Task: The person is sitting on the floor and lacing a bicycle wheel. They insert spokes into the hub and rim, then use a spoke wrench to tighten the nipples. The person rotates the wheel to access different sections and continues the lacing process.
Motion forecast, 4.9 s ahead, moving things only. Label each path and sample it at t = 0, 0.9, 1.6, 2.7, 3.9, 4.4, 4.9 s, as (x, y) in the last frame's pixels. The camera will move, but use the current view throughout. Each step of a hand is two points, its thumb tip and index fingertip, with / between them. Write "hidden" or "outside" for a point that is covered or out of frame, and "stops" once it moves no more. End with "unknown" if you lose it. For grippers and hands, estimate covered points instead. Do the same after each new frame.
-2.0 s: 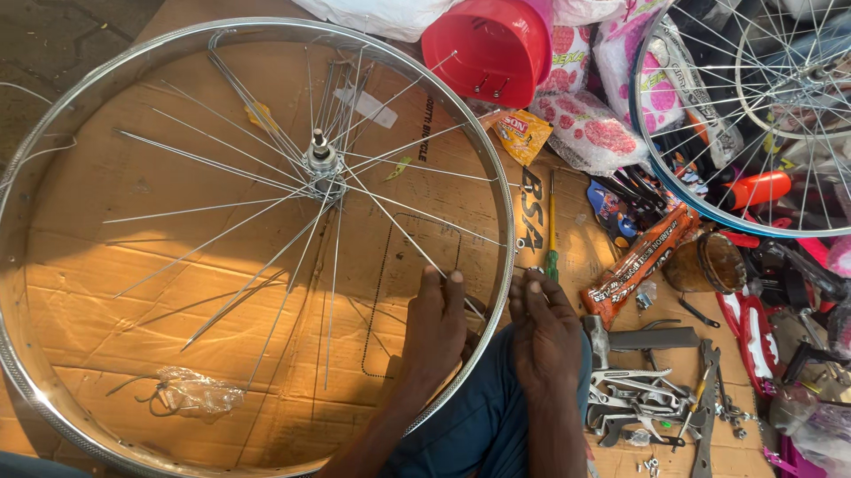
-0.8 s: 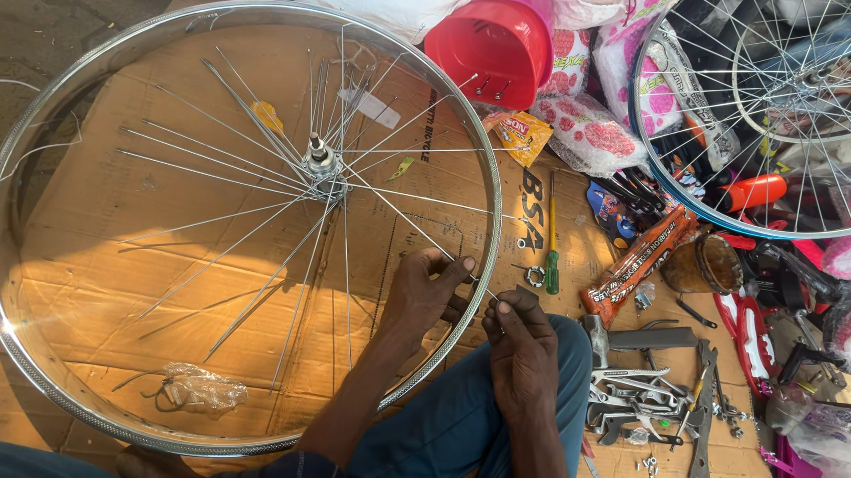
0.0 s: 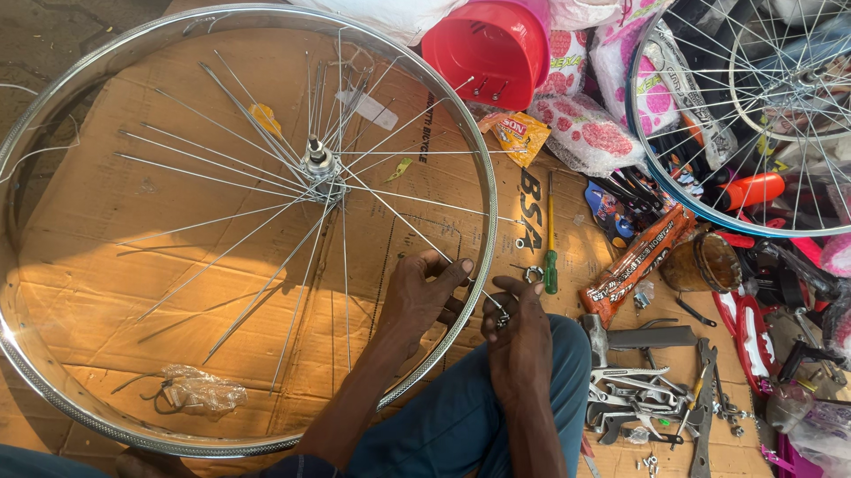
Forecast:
handful of small metal spoke nipples: (503, 319) (456, 346) (453, 345) (453, 346) (453, 343) (453, 346) hidden
left hand: (469, 261)/(463, 280) (457, 265)/(456, 262) (335, 254)/(326, 233) (324, 80)/(334, 98) (365, 231)/(338, 209) (321, 243)/(317, 216) (423, 242)/(406, 250)
right hand: (535, 290)/(496, 289) (507, 296)/(453, 299) (449, 304)/(448, 287) (448, 303)/(450, 285) (448, 302)/(447, 281) (446, 302)/(447, 281) (446, 300)/(453, 276)

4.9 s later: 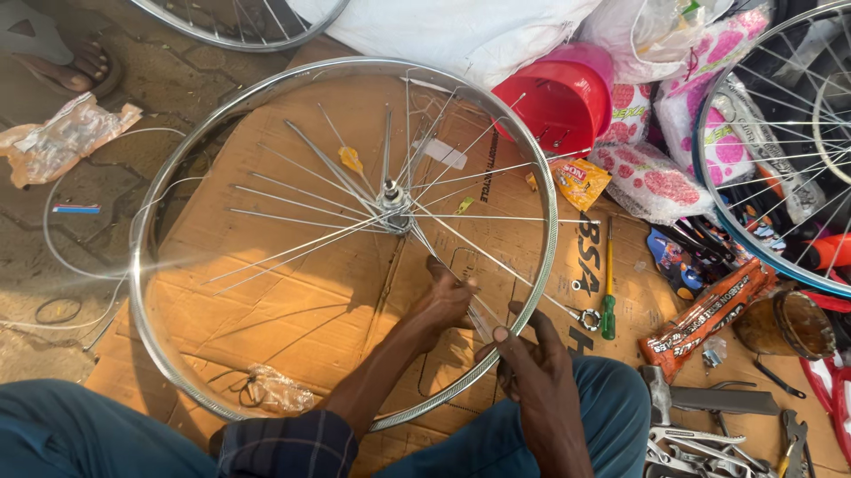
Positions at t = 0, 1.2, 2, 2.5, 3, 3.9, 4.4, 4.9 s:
handful of small metal spoke nipples: hidden (533, 358) (533, 353) (536, 353) (536, 350) (580, 355) (575, 361) hidden
left hand: (481, 275)/(464, 282) (381, 203)/(379, 203) (419, 243)/(428, 247) (387, 256)/(402, 253) (352, 264)/(387, 232) (507, 292)/(507, 308) (515, 286)/(513, 306) (520, 287)/(516, 310)
right hand: (503, 328)/(510, 307) (528, 319)/(523, 305) (528, 313)/(525, 301) (533, 310)/(529, 296) (532, 312)/(526, 296) (592, 339)/(589, 320) (591, 334)/(588, 331) (557, 337)/(556, 327)

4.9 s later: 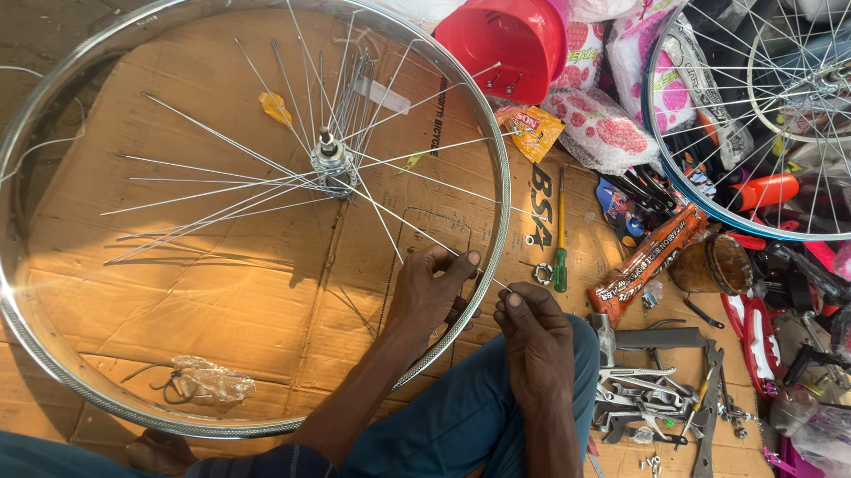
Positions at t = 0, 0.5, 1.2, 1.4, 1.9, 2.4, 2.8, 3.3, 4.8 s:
handful of small metal spoke nipples: hidden hidden hidden (520, 308) (507, 324) hidden hidden hidden (504, 325)
left hand: (477, 251)/(473, 276) (479, 255)/(470, 279) (478, 256)/(469, 276) (479, 254)/(469, 278) (477, 255)/(469, 277) (465, 245)/(465, 282) (444, 277)/(419, 267) (457, 288)/(455, 295) (474, 258)/(460, 258)
right hand: (516, 300)/(514, 289) (512, 287)/(509, 276) (522, 279)/(515, 272) (545, 274)/(510, 274) (508, 289)/(500, 277) (524, 279)/(507, 271) (492, 281)/(464, 294) (536, 269)/(502, 273) (513, 303)/(512, 297)

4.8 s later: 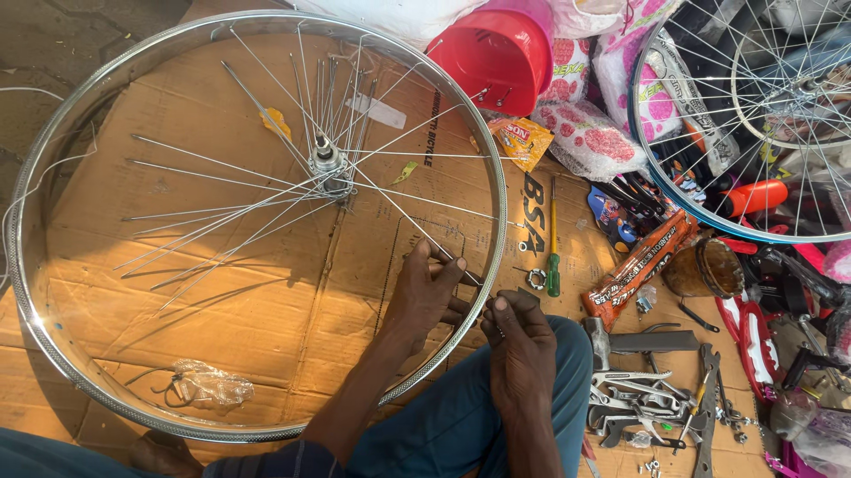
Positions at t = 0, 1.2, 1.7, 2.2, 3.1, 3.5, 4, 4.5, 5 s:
silver bicycle wheel with loose spokes: (330, 175) (332, 175) (328, 175) (330, 177) (335, 162) (317, 186) stops
left hand: (463, 260)/(450, 261) (464, 263)/(452, 266) (464, 263)/(451, 267) (436, 254)/(430, 259) (320, 134)/(343, 146) (303, 191)/(313, 178) (307, 227)/(294, 218) (289, 204)/(293, 192) (292, 233)/(305, 198)
right hand: (502, 303)/(501, 298) (506, 290)/(498, 286) (505, 291)/(493, 288) (454, 314)/(447, 311) (483, 285)/(472, 296) (516, 246)/(506, 250) (507, 252)/(505, 256) stops

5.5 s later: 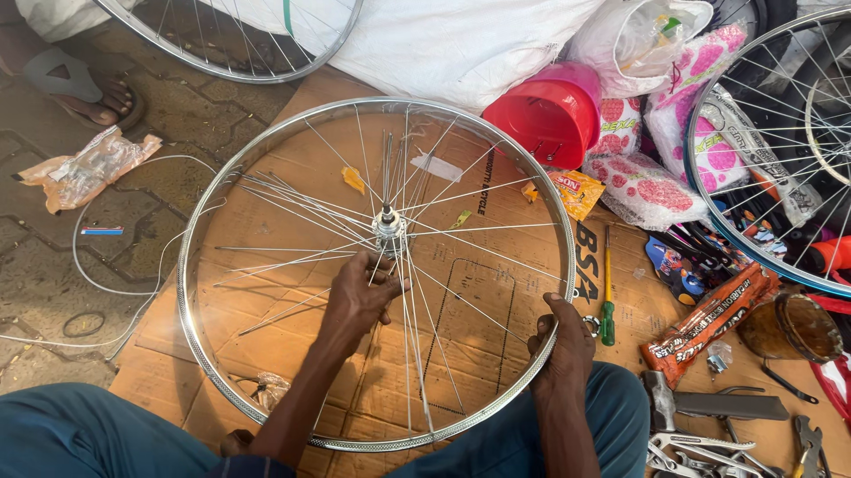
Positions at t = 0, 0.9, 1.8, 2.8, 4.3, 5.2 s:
left hand: (406, 282)/(389, 274) (517, 312)/(513, 320) (515, 300)/(509, 312) (513, 300)/(511, 313) (538, 329)/(544, 303) (542, 329)/(544, 298)
right hand: (552, 298)/(551, 300) (573, 296)/(549, 297) (577, 344)/(571, 334) (556, 354)/(560, 348) (551, 353)/(551, 339) (551, 354)/(551, 342)

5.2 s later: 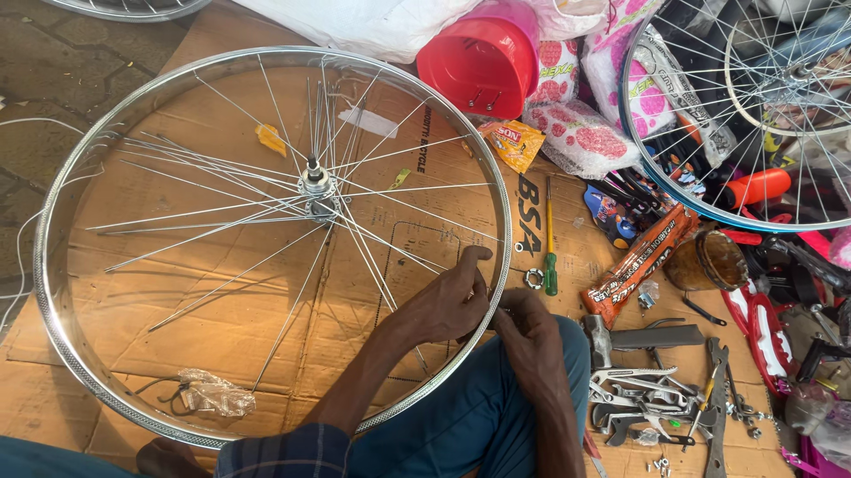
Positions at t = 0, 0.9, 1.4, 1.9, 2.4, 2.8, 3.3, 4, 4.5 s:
left hand: (487, 290)/(488, 258) (482, 285)/(468, 251) (460, 316)/(458, 321) (471, 283)/(465, 292) (469, 280)/(461, 291) (471, 280)/(464, 293) (466, 286)/(461, 297) (481, 307)/(482, 290) (480, 308)/(486, 286)
right hand: (497, 314)/(496, 301) (494, 313)/(493, 297) (525, 292)/(524, 280) (510, 323)/(508, 312) (497, 325)/(508, 325) (499, 325)/(509, 326) (493, 332)/(504, 331) (492, 331)/(493, 319) (493, 326)/(487, 318)

